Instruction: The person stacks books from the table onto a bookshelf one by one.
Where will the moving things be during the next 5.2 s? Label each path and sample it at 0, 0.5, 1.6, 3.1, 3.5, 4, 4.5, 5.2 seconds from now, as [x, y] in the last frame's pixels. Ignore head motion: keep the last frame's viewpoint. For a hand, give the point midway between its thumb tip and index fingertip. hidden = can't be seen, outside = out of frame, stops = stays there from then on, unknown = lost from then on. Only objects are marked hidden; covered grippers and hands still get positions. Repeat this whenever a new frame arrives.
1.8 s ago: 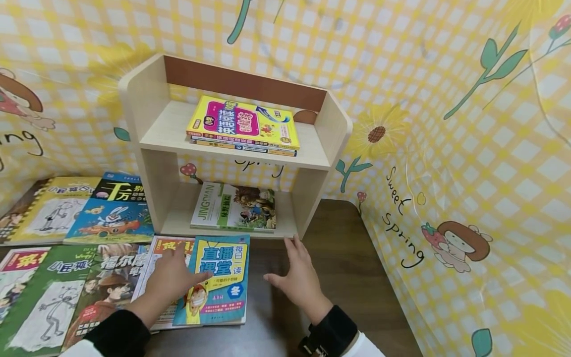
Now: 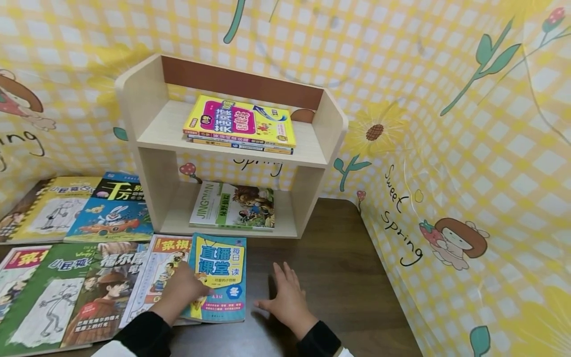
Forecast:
blue and yellow book with cartoon girl: [215, 278] [218, 275] [223, 265] [236, 276] [234, 283] [233, 277] [233, 275] [234, 255]
left hand: [191, 277] [189, 274] [196, 261] [175, 252] [181, 251] [194, 252] [193, 254] [194, 249]
right hand: [257, 281] [253, 277] [240, 270] [255, 273] [256, 274] [258, 267] [259, 263] [269, 242]

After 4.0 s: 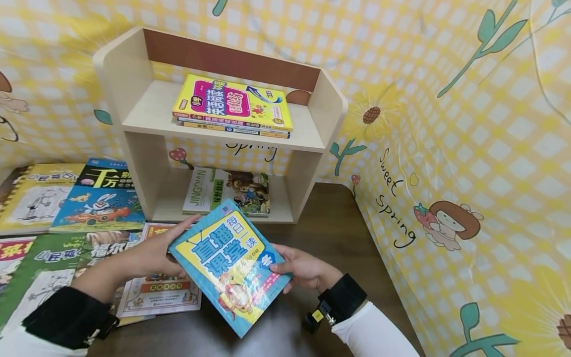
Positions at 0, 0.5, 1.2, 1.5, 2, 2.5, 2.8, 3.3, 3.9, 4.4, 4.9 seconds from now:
blue and yellow book with cartoon girl: [230, 266] [231, 264] [231, 243] [236, 234] [232, 217] [227, 212] [227, 210] [224, 212] [222, 209] [222, 211] [222, 204]
left hand: [189, 242] [188, 244] [190, 239] [191, 235] [186, 225] [179, 221] [180, 221] [184, 222] [188, 219] stops
right hand: [256, 255] [256, 251] [266, 230] [270, 223] [269, 220] [263, 222] [259, 224] [253, 222] [248, 219] [242, 218] [242, 216]

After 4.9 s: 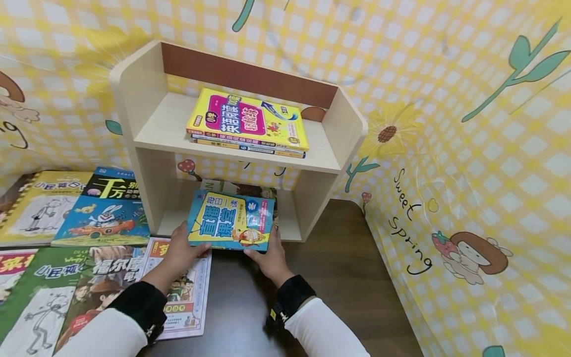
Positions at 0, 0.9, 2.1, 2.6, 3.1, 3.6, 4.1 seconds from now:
blue and yellow book with cartoon girl: [231, 220] [233, 209] stops
left hand: [195, 230] [201, 218] [202, 214] [200, 216] [148, 242] [149, 278] [151, 284]

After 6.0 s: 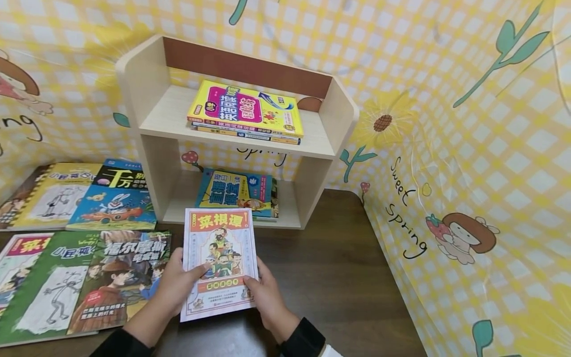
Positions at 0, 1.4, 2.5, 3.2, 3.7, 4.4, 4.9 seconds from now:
white book with red title banner: [219, 262] [235, 282] [240, 281] [239, 263] [235, 237] [234, 214] [239, 179]
left hand: [194, 255] [194, 252] [197, 264] [198, 255] [190, 238] [183, 217] [193, 179]
right hand: [240, 261] [256, 267] [260, 262] [279, 235] [284, 226] [277, 223] [281, 192]

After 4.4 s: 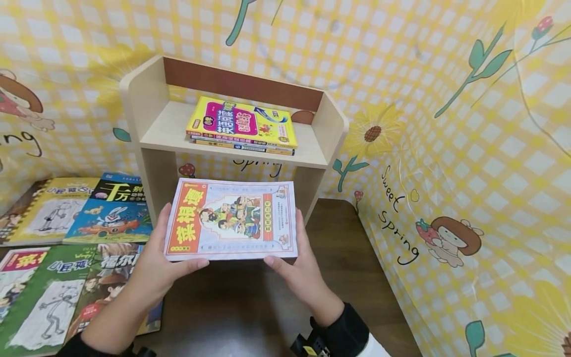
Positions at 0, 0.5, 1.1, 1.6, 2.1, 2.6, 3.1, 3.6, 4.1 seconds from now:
white book with red title banner: [232, 220] [236, 186] [242, 156] [242, 149] [241, 136] [241, 131] [242, 126] stops
left hand: [182, 225] [192, 188] [202, 153] [204, 148] [207, 137] [207, 133] [209, 127] stops
right hand: [273, 230] [277, 199] [276, 166] [273, 156] [268, 145] [267, 141] [266, 138] stops

